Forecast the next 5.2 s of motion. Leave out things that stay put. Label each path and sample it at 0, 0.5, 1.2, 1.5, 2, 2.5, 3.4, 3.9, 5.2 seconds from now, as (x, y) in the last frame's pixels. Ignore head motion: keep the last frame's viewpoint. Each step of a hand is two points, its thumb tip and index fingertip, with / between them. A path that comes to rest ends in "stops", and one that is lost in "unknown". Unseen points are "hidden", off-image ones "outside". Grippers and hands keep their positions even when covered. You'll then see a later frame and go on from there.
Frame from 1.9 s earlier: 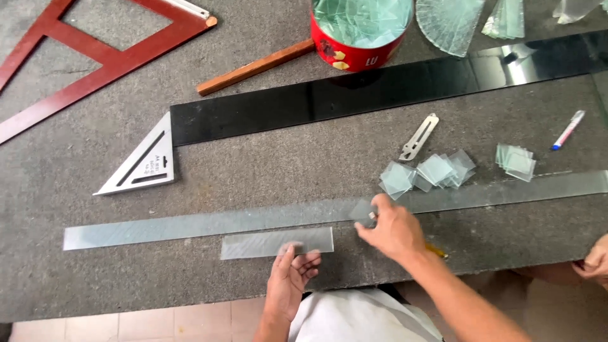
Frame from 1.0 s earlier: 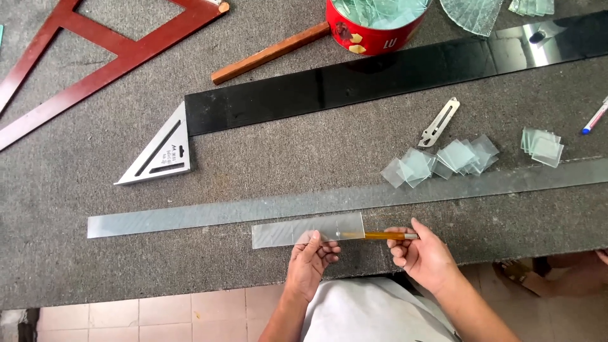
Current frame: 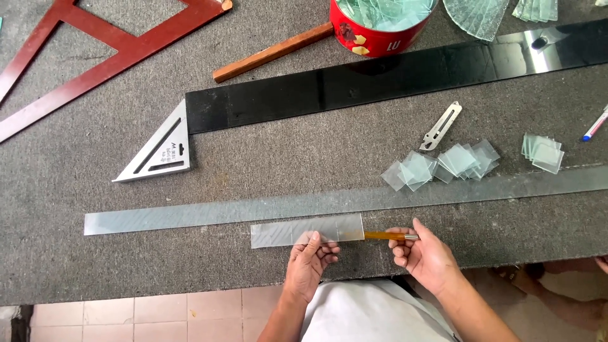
amber-handled glass cutter: (378, 236) (378, 236) (397, 247) (375, 269) (400, 236) (383, 239) (376, 241) (376, 235) (371, 232)
short clear glass strip: (307, 231) (307, 231) (297, 232) (304, 233) (315, 234) (320, 237) (314, 235) (313, 234) (309, 231)
left hand: (317, 235)/(326, 242) (317, 235)/(325, 242) (300, 233)/(325, 240) (314, 236)/(331, 249) (305, 235)/(321, 244) (310, 238)/(325, 244) (302, 237)/(318, 243) (302, 236)/(316, 242) (296, 232)/(311, 238)
right hand: (414, 221)/(389, 231) (413, 219)/(388, 231) (419, 199)/(406, 220) (338, 235)/(349, 245) (445, 212)/(406, 232) (416, 224)/(392, 235) (410, 223)/(386, 236) (411, 220)/(385, 231) (404, 219)/(381, 228)

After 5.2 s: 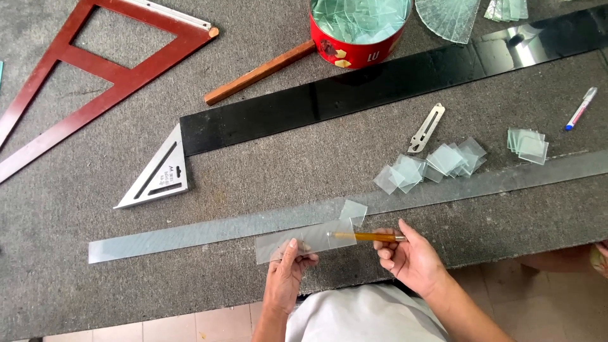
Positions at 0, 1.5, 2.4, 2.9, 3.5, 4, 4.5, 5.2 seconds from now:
amber-handled glass cutter: (368, 237) (368, 241) (361, 236) (356, 238) (357, 237) (378, 260) (374, 269) (370, 247)
short clear glass strip: (306, 241) (304, 239) (297, 238) (299, 236) (300, 234) (295, 241) (320, 248) (328, 247)
left hand: (293, 243)/(309, 248) (291, 241)/(306, 244) (293, 237)/(305, 257) (296, 236)/(300, 257) (298, 235)/(307, 254) (304, 241)/(312, 260) (285, 251)/(310, 274) (311, 245)/(318, 260)
right hand: (399, 221)/(377, 232) (399, 222)/(377, 236) (386, 220)/(371, 230) (381, 223)/(364, 233) (382, 222)/(362, 232) (396, 209)/(387, 228) (341, 243)/(356, 252) (403, 226)/(381, 242)

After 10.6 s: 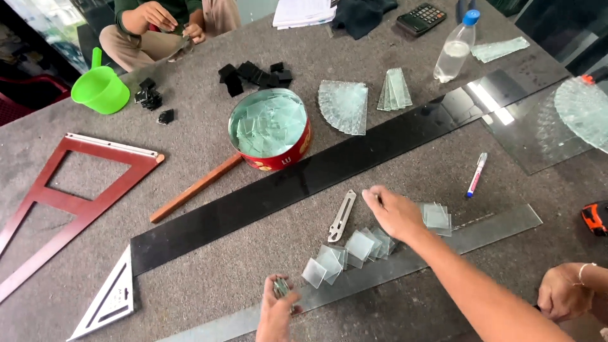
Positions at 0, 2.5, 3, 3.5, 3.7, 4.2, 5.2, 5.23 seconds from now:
large pile of glass squares: (350, 256) hidden (338, 259) (328, 244) (327, 244) (330, 248) (299, 250) (299, 249)
small stack of glass squares: (281, 288) hidden (258, 253) stops

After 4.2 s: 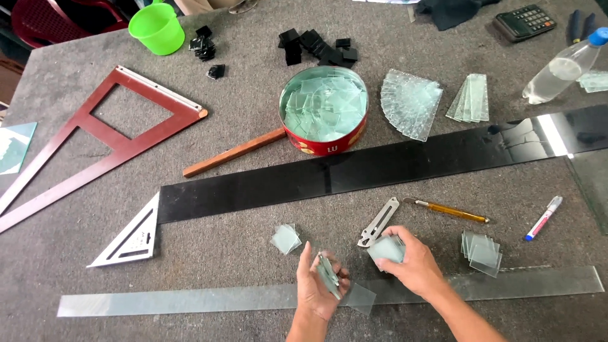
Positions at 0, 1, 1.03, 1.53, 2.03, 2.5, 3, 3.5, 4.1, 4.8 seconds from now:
large pile of glass squares: (366, 258) (334, 250) (335, 249) (328, 247) (333, 246) (331, 247) (327, 229) (330, 233) (326, 226) (293, 230)
small stack of glass squares: (286, 238) (286, 238) (286, 238) (286, 238) (286, 238) (286, 238) (286, 238) (285, 237) (297, 246) (259, 242)
left hand: (308, 244)/(325, 257) (309, 245)/(326, 237) (312, 246)/(326, 237) (308, 268)/(293, 250) (326, 271)/(310, 222) (326, 265)/(318, 222) (320, 227)/(314, 212) (296, 242)/(270, 222) (297, 256)/(292, 239) (255, 246)/(257, 231)
right hand: (379, 263)/(384, 241) (325, 271)/(332, 224) (327, 270)/(334, 223) (331, 267)/(320, 217) (338, 267)/(335, 219) (330, 262)/(326, 223) (312, 234)/(318, 216) (324, 250)/(324, 219) (326, 244)/(319, 212) (288, 252)/(281, 215)

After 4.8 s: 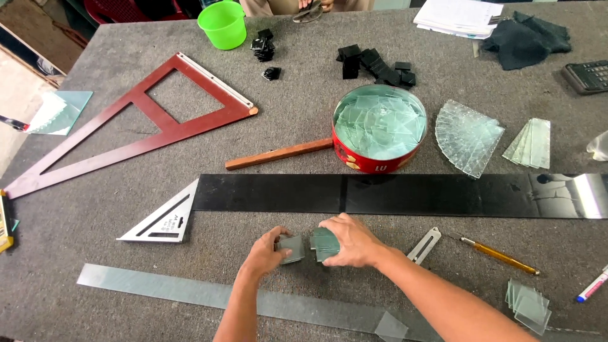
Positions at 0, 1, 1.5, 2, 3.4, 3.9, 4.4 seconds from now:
fanned stack of glass squares: (528, 306) (528, 306) (528, 306) (526, 310) (352, 254) stops
left hand: (288, 253)/(291, 238) (347, 288)/(335, 255) unknown
right hand: (324, 267)/(320, 227) outside/(387, 312) (526, 319)/(531, 315) (515, 326)/(521, 294) outside unknown

